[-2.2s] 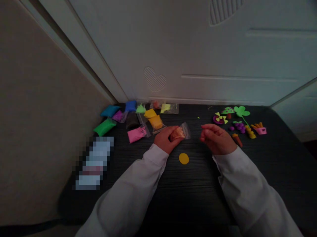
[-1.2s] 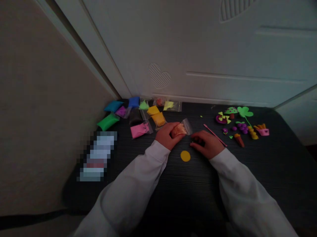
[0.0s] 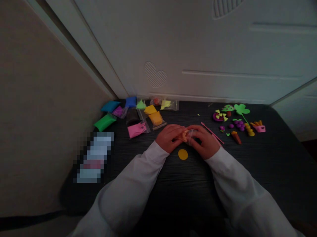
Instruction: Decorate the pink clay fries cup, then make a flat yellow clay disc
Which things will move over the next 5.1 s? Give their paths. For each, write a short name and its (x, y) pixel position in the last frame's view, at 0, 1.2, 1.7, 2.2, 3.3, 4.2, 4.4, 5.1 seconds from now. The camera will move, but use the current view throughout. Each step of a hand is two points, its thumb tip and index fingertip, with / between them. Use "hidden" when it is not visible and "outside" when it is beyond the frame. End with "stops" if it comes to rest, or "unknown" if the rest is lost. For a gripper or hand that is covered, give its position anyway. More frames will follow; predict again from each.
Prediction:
clear bag of peach clay: (186, 135) (179, 127) (179, 127) hidden (178, 127) (181, 130) (184, 133) (185, 134)
tiny peach clay ball: hidden (202, 125) hidden hidden (194, 136) stops
left hand: (184, 139)/(187, 130) (180, 134)/(178, 121) (180, 134)/(177, 121) unknown
right hand: (189, 140)/(185, 137) (205, 123)/(199, 127) (206, 126)/(207, 128) (205, 127)/(204, 120) (197, 139)/(193, 136) (197, 136)/(193, 133) (197, 136)/(193, 133) (194, 138)/(188, 134)

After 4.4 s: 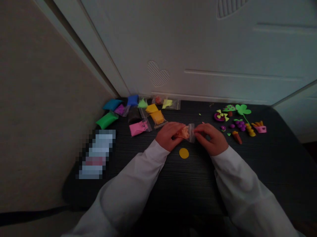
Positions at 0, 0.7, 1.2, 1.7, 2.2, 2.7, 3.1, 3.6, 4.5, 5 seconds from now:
clear bag of peach clay: (186, 132) (187, 133) (188, 135) (187, 134) (188, 135) (188, 135) (189, 137) (188, 134) (182, 127) (180, 124)
left hand: (183, 137)/(186, 127) (184, 138)/(187, 128) (186, 139)/(189, 129) (186, 139)/(188, 128) (185, 139)/(189, 130) (185, 139)/(188, 129) (185, 141)/(190, 132) (184, 138)/(188, 128) (182, 134)/(180, 121) (182, 132)/(178, 120)
right hand: (198, 135)/(194, 132) (195, 137)/(190, 133) (191, 141)/(187, 138) (193, 139)/(190, 136) (192, 141)/(188, 139) (191, 142)/(186, 138) (191, 144)/(188, 141) (198, 136)/(195, 134) (208, 126)/(202, 127) (210, 126)/(203, 122)

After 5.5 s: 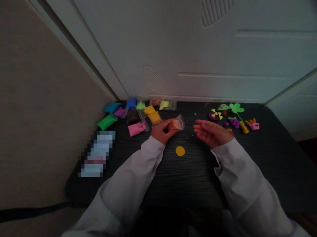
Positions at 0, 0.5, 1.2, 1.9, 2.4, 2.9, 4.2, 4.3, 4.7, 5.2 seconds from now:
flat yellow clay disc: (180, 151) (180, 151) (180, 151) (180, 151) (180, 151) (180, 151) (180, 151) (180, 151) (180, 151) (182, 145)
left hand: (178, 131)/(174, 120) (178, 131)/(174, 120) (178, 131)/(175, 120) (178, 131)/(174, 120) (180, 132)/(178, 120) (181, 126)/(182, 116) (178, 142)/(179, 139) (177, 147)/(178, 143) (181, 154)/(181, 146) (181, 147)/(181, 136)
right hand: (201, 126)/(197, 121) (202, 127)/(198, 123) (204, 128)/(199, 121) (208, 125)/(209, 127) (203, 126)/(202, 126) (204, 127)/(203, 124) (192, 137)/(192, 136) (192, 141)/(190, 140) (193, 143)/(190, 139) (188, 149)/(186, 142)

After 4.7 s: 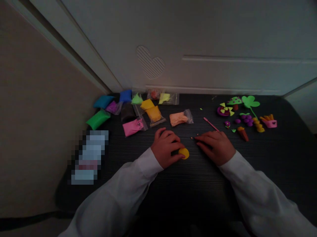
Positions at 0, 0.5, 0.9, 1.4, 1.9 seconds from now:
flat yellow clay disc: (184, 153) (188, 148) (188, 149) (186, 148) (186, 142)
left hand: (185, 157)/(185, 148) (186, 151)/(186, 137) (184, 150)/(187, 147) (183, 149)/(186, 144) (184, 146)/(184, 141)
right hand: (199, 144)/(195, 139) (195, 154)/(192, 144) (195, 154)/(191, 147) (194, 153)/(190, 147) (191, 146)/(188, 141)

